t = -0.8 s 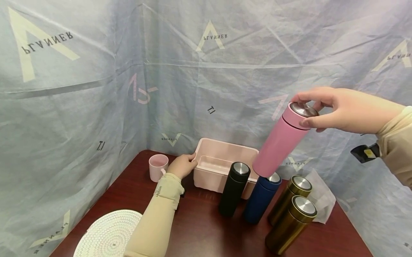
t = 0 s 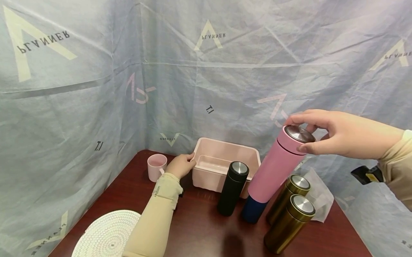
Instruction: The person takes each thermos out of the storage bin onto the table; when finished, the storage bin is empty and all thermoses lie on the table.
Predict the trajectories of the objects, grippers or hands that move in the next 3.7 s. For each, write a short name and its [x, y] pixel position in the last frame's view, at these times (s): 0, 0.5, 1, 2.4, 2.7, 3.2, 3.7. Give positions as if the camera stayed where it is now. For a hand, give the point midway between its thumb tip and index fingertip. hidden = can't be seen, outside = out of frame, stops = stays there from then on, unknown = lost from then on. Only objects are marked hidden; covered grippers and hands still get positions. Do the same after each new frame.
pink thermos: [279, 164] [271, 180] [261, 197] [256, 210] stops
right hand: [294, 135] [284, 153] [271, 174] [263, 195] [261, 198] [259, 198] [261, 193]

